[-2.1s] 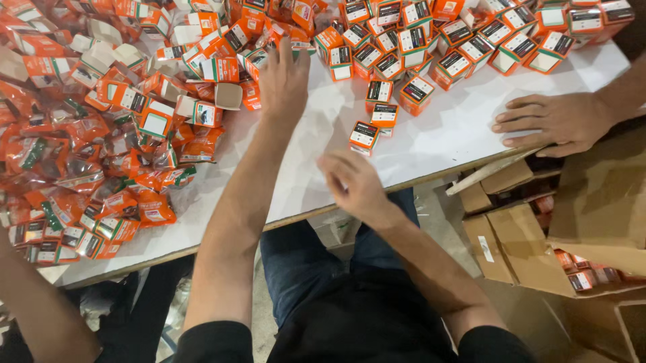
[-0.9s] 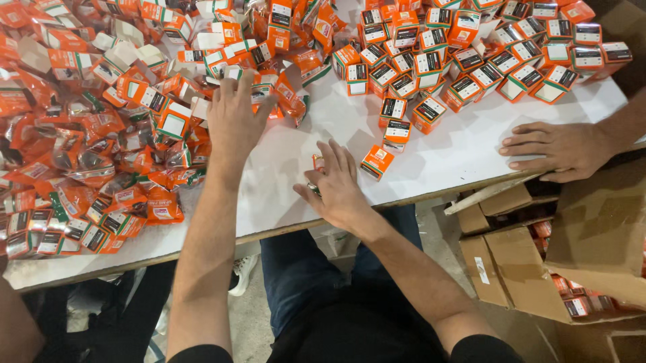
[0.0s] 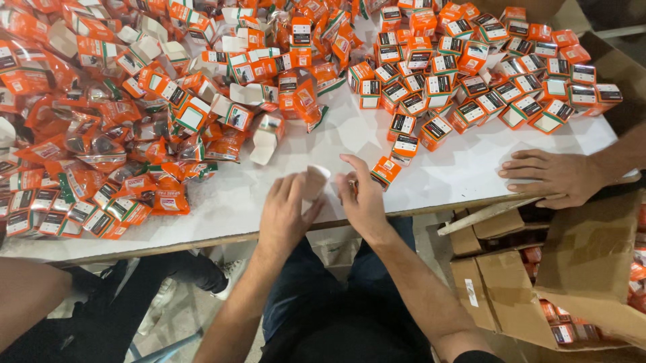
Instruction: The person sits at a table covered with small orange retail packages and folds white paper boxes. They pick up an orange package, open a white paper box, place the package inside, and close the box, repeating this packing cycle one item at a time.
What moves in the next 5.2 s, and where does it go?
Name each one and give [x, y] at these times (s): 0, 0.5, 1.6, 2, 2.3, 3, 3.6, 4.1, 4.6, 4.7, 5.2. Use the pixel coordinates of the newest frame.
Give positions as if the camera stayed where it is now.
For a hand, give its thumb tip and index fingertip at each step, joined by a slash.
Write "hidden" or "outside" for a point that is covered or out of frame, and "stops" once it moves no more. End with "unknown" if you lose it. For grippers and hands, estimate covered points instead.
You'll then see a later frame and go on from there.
small orange and white carton: [314, 185] [315, 198] [304, 207] [309, 208] [313, 202] [319, 211] [315, 209] [427, 156] hidden hidden hidden
orange plastic packet: [352, 183] [336, 191] [306, 209] [309, 210] [313, 202] hidden hidden hidden hidden hidden hidden
small orange and white carton: [266, 138] [266, 138] [266, 138] [266, 138] [266, 138] [266, 138] [266, 138] [266, 138] [273, 161] [275, 158] [290, 197]
orange plastic packet: [307, 104] [307, 104] [307, 104] [307, 104] [307, 104] [307, 104] [307, 104] [307, 104] [310, 94] [299, 105] [322, 180]
left hand: [320, 203]/[306, 174] [320, 217]/[305, 197] [312, 228]/[300, 195] [309, 227]/[291, 212] [313, 228]/[308, 206] [316, 225]/[296, 216] [309, 225]/[308, 217] [307, 226]/[299, 213] [265, 150]/[272, 134] [259, 157]/[260, 144] [267, 206]/[261, 198]
right hand: [337, 179]/[343, 160] [323, 187]/[329, 171] [312, 209]/[310, 199] [314, 218]/[315, 202] [325, 218]/[329, 188] [327, 222]/[314, 204] [324, 223]/[313, 207] [419, 169]/[427, 159] [283, 115]/[281, 82] [280, 128]/[280, 92] [314, 201]/[305, 187]

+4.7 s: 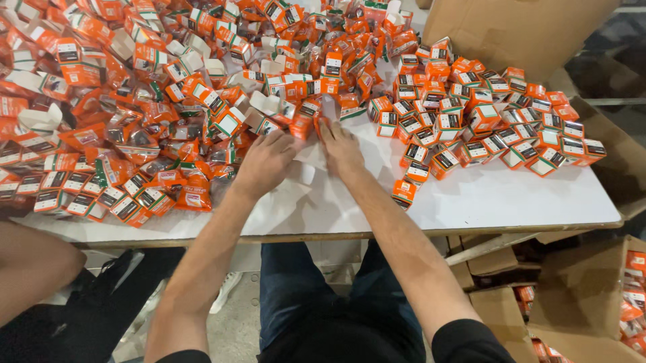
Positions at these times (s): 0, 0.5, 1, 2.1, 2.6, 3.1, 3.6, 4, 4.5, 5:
small orange and white carton: [297, 167] [304, 205] [329, 214] [330, 202] [332, 202] [336, 197] [335, 195] [338, 198] [338, 207] [336, 208]
orange plastic packet: [323, 123] [335, 192] [356, 207] [331, 203] [333, 207] [333, 202] [333, 197] hidden hidden hidden
left hand: [295, 159]/[298, 147] [294, 204]/[290, 196] [323, 208]/[316, 209] [329, 222]/[324, 192] [332, 222]/[327, 197] [328, 224]/[331, 203] [324, 221]/[324, 209] [326, 221]/[324, 208] [330, 221]/[320, 205] [328, 219]/[326, 202]
right hand: [313, 138]/[318, 107] [335, 205]/[328, 192] [341, 204]/[351, 192] [324, 208]/[327, 199] [336, 203]/[335, 197] [335, 214]/[337, 198] [339, 207]/[343, 192] [336, 216]/[333, 200] [335, 218]/[333, 203] [334, 210]/[335, 201]

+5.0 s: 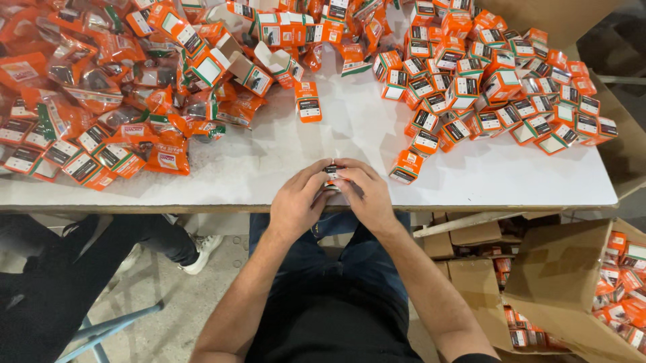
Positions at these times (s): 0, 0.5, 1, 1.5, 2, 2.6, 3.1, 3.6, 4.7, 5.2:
small orange and white carton: [333, 177] [352, 172] [418, 168] stops
small orange and white carton: [308, 102] [308, 102] [308, 102] [308, 102] [308, 102] [326, 91] [332, 165] [326, 164] [328, 164] [324, 158]
orange plastic packet: hidden hidden hidden [282, 147] [323, 178] [339, 171] [350, 170] [349, 156] [333, 156] [324, 160]
left hand: [329, 193]/[329, 173] [333, 207]/[333, 191] [327, 276]/[333, 270] [255, 222]/[253, 214] [335, 221]/[341, 210] [324, 105]/[338, 90] [336, 165]/[342, 143] [315, 161]/[311, 158] [320, 180]/[321, 150] [324, 182]/[316, 152]
right hand: [336, 183]/[338, 172] [358, 188]/[360, 177] [249, 138]/[242, 115] [276, 171]/[284, 156] [315, 181]/[316, 166] [334, 164]/[336, 166] [336, 168]/[349, 151] [347, 157]/[348, 146] [315, 175]/[321, 159] [329, 165]/[328, 153]

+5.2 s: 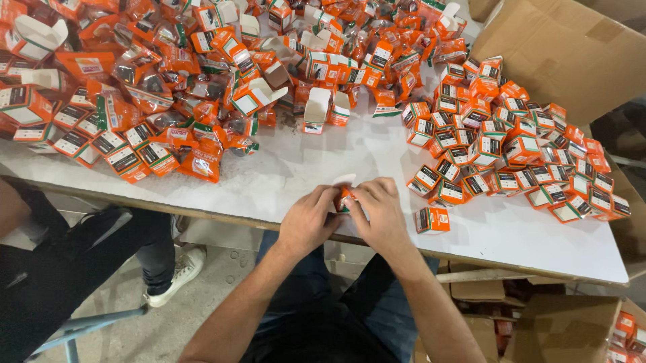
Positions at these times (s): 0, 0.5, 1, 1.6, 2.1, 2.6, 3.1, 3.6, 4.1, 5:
small orange and white carton: [344, 197] [348, 194] [351, 189] [342, 192] [346, 211] [347, 209] [345, 210] [425, 201] stops
small orange and white carton: [316, 111] [316, 111] [316, 111] [316, 111] [316, 111] [316, 111] [316, 111] [316, 111] [316, 111] [334, 139]
left hand: [341, 220]/[340, 190] [347, 220]/[349, 192] [341, 221]/[351, 201] [337, 216]/[337, 207] [340, 224]/[332, 208] [341, 228]/[333, 203] [335, 229]/[337, 222] [335, 190]/[335, 176] [274, 150]/[280, 142] [332, 148]/[332, 136]
right hand: [349, 204]/[350, 193] [352, 205]/[354, 194] [355, 206]/[355, 190] [348, 213]/[348, 191] [351, 225]/[348, 206] [351, 222]/[349, 207] [346, 228]/[345, 214] [432, 213]/[440, 198] [421, 223]/[426, 218] [343, 218]/[348, 192]

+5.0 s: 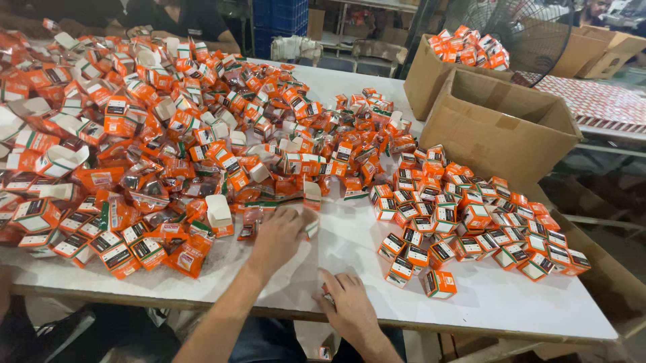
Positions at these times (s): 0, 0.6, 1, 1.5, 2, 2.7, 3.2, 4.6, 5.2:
small orange and white carton: [308, 225] [330, 290] [332, 288] [328, 289] [325, 286] [329, 281] [332, 281] [329, 289] [326, 287]
orange plastic packet: [328, 292] [358, 290] [352, 284] [363, 292] [324, 291] [327, 293] [334, 285] hidden hidden
left hand: [304, 231]/[303, 220] [328, 296]/[322, 286] [324, 296]/[313, 291] [334, 313]/[325, 277] [325, 311]/[324, 272] [329, 309]/[322, 288] [323, 312]/[325, 288] [319, 308]/[316, 291] [320, 308]/[320, 295]
right hand: [319, 299]/[321, 272] [345, 283]/[351, 261] [346, 286]/[349, 271] [355, 303]/[371, 265] [319, 299]/[321, 287] [328, 294]/[329, 283] [337, 283]/[341, 275] [331, 302]/[326, 284] [327, 304]/[328, 293]

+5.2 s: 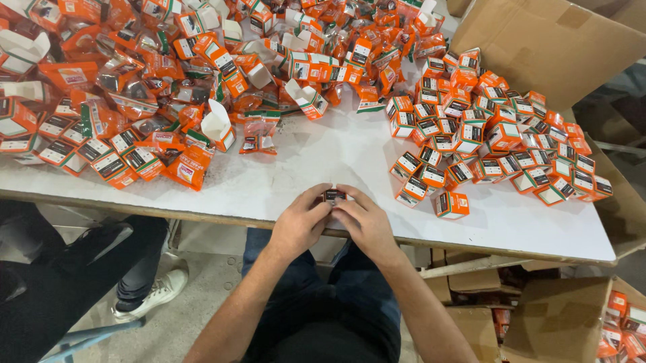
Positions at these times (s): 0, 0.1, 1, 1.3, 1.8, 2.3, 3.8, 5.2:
small orange and white carton: [334, 198] [337, 198] [477, 85] stops
small orange and white carton: [218, 126] [218, 126] [214, 117] [250, 132] [340, 207] [338, 200] [341, 191] [338, 197]
orange plastic packet: [259, 134] [259, 134] [329, 176] [346, 188] [370, 199] [360, 194] [342, 199] hidden
left hand: [329, 216]/[331, 204] [326, 217]/[331, 207] [245, 144]/[237, 124] [255, 153]/[252, 134] [345, 226]/[332, 201] [341, 217]/[328, 191] [338, 214]/[335, 182] [332, 212]/[331, 197]
right hand: [337, 213]/[339, 202] [339, 221]/[341, 205] [309, 199]/[321, 164] [329, 210]/[328, 198] [356, 189]/[356, 183] [354, 187]/[357, 181] [347, 201]/[346, 187] [342, 210]/[342, 192]

